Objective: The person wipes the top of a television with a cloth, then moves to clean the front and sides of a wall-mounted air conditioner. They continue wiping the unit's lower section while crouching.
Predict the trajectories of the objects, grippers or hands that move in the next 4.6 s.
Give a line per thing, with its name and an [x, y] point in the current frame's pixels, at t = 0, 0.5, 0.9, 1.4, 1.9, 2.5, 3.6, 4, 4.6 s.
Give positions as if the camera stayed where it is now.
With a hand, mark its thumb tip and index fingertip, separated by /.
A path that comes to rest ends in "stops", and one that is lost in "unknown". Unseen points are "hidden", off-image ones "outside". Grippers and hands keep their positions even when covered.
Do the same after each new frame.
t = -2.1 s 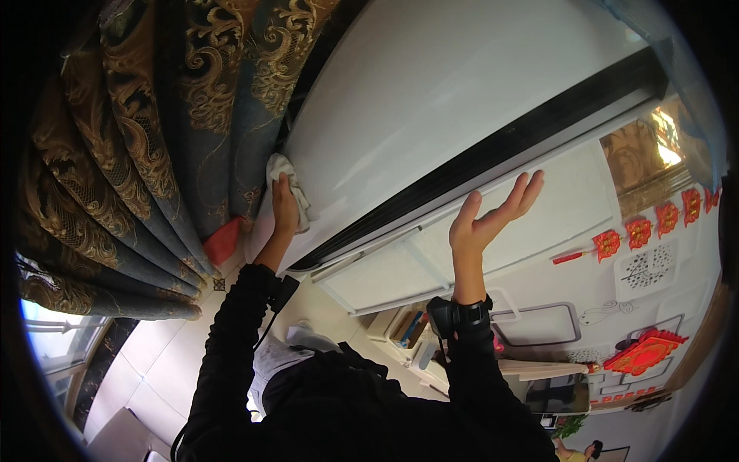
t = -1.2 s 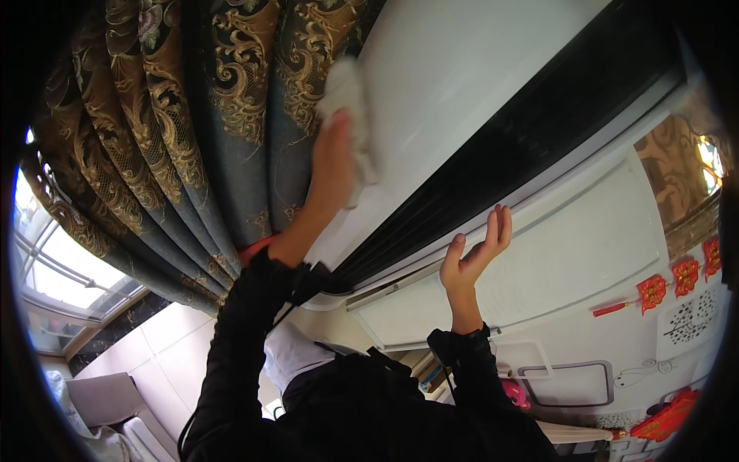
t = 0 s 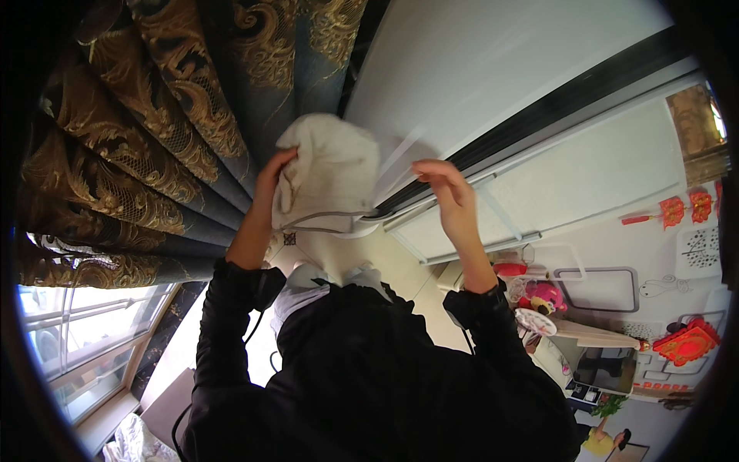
white cleaning cloth: [327, 173] [344, 193] [350, 225] [508, 109] [377, 159] outside [502, 45] [363, 200] [491, 10]
left hand: [289, 155]/[307, 148] [300, 152]/[336, 157] [320, 207]/[305, 215] [318, 138]/[335, 124] [321, 128]/[338, 129] [292, 141]/[309, 144] [317, 153]/[329, 154] [283, 162]/[294, 161] [331, 153]/[345, 156]
right hand: [434, 178]/[419, 165] [389, 203]/[371, 188] [412, 214]/[380, 197] [513, 166]/[504, 96] [377, 179]/[366, 169] outside [519, 93]/[486, 36] [376, 216]/[364, 210] [496, 76]/[479, 18]

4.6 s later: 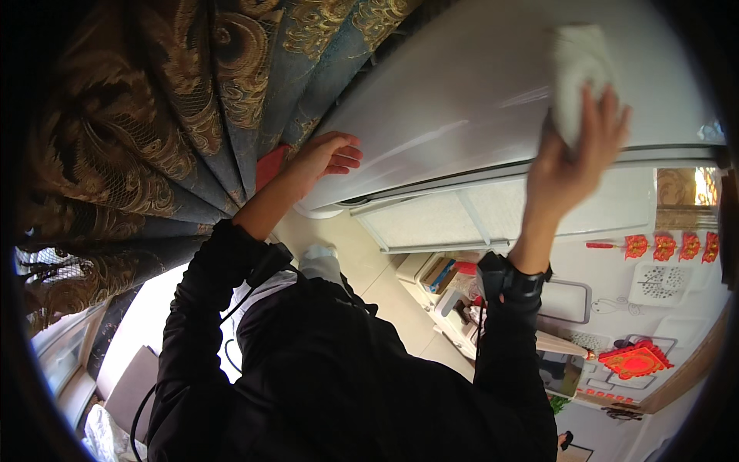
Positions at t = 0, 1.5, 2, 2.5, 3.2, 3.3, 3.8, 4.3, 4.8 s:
white cleaning cloth: [580, 76] [347, 130] [543, 34] [461, 108] [662, 106] [599, 91] [386, 212] [617, 169] [455, 190]
left hand: [343, 139]/[355, 144] [285, 146]/[297, 148] [357, 134]/[368, 140] [379, 109]/[388, 113] [472, 122]/[507, 96] [434, 138]/[461, 113] [385, 128]/[397, 118] [417, 141]/[433, 131] [496, 205]/[510, 211]
right hand: [555, 127]/[572, 82] [337, 130]/[344, 125] [579, 84]/[563, 36] [458, 143]/[456, 125] [660, 156]/[683, 120] [601, 147]/[609, 114] [397, 221]/[385, 213] [632, 177]/[637, 170] [457, 196]/[461, 181]

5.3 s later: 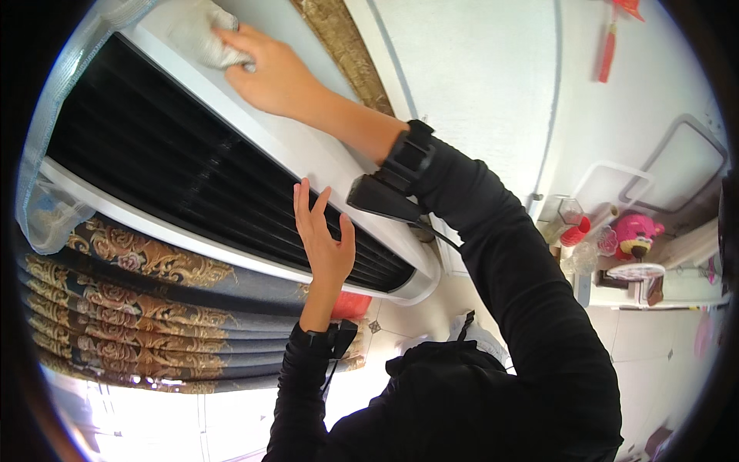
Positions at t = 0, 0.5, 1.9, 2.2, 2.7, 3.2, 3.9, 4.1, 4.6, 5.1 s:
white cleaning cloth: [204, 33] [365, 165] [201, 24] [307, 163] [339, 207] [258, 256] [353, 286] [373, 290] [392, 291] [387, 295]
left hand: [343, 216]/[328, 190] [348, 215]/[334, 190] [317, 245]/[303, 224] [310, 271]/[294, 256] [272, 300]/[260, 288] [290, 332]/[288, 323] [373, 346]/[376, 344] [381, 342]/[383, 340] [396, 321]/[398, 322] [399, 316]/[399, 316]
right hand: [238, 66]/[227, 19] [367, 179]/[369, 168] [221, 57]/[211, 33] [323, 185]/[317, 174] [342, 239]/[342, 220] [279, 270]/[261, 268] [360, 298]/[354, 292] [377, 301]/[369, 295] [390, 303]/[388, 300] [391, 303]/[388, 298]

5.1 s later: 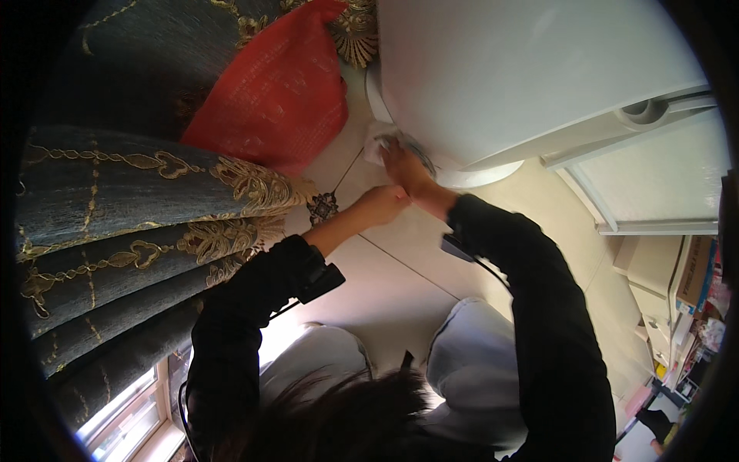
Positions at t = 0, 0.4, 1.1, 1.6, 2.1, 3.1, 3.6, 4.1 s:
white cleaning cloth: [386, 143] [492, 185] [430, 186] [528, 159] [494, 175] [368, 79] [367, 86] [397, 138]
left hand: [405, 205]/[402, 204] [393, 212]/[391, 213] [389, 211]/[390, 191] [383, 224]/[386, 190] [380, 228]/[393, 192] [367, 82]/[356, 63] [373, 71]/[372, 58] [402, 163]/[406, 156]
right hand: [388, 166]/[383, 151] [499, 201]/[489, 184] [445, 202]/[435, 192] [541, 158]/[541, 148] [488, 190]/[488, 185] [478, 217]/[505, 186] [476, 219]/[504, 187] [480, 214]/[504, 182]

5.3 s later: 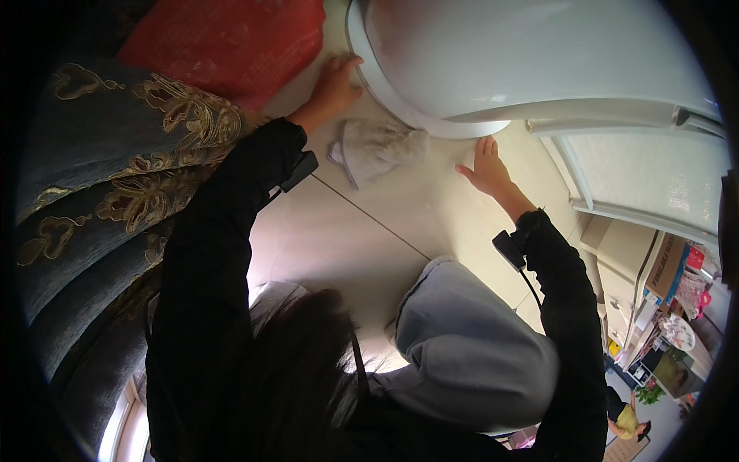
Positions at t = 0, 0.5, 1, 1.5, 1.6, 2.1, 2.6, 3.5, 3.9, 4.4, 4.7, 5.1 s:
white cleaning cloth: [376, 150] [376, 150] [334, 73] [363, 86] [378, 105] [453, 134] [448, 151] [438, 139] [409, 91] [503, 146] [504, 134] [453, 152]
left hand: [360, 87]/[359, 58] [363, 91]/[368, 58] [335, 82]/[342, 53] [382, 114]/[374, 79] [397, 137]/[390, 100] [453, 159]/[466, 132] [454, 133]/[464, 141] [432, 142]/[441, 161] [396, 136]/[400, 148] [413, 131]/[417, 142] [406, 133]/[409, 143] [401, 110]/[407, 112]
right hand: [457, 168]/[484, 138] [456, 168]/[483, 137] [456, 168]/[482, 137] [454, 170]/[481, 139] [454, 170]/[481, 139] [465, 164]/[470, 147] [480, 146]/[464, 148] [451, 148]/[446, 133] [422, 115]/[416, 105] [509, 155]/[505, 138] [514, 141]/[520, 122] [462, 163]/[455, 137]

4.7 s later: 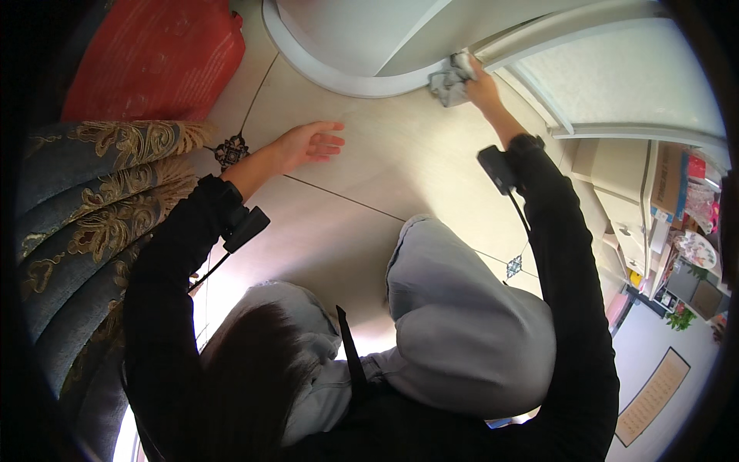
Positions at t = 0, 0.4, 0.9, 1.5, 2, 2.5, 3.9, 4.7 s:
white cleaning cloth: [453, 79] [399, 118] [341, 50] [465, 81] [367, 122] [462, 102] [305, 170] [427, 133]
left hand: [333, 122]/[342, 130] [318, 97]/[328, 96] [286, 109]/[296, 107] [305, 108]/[314, 108] [303, 113]/[311, 115] [304, 110]/[313, 113] [270, 95]/[278, 93] [291, 93]/[298, 94]
right hand: [467, 84]/[467, 59] [413, 129]/[394, 103] [348, 81]/[332, 61] [483, 88]/[477, 71] [392, 140]/[362, 117] [458, 104]/[469, 88] [330, 194]/[306, 186] [426, 156]/[422, 141]

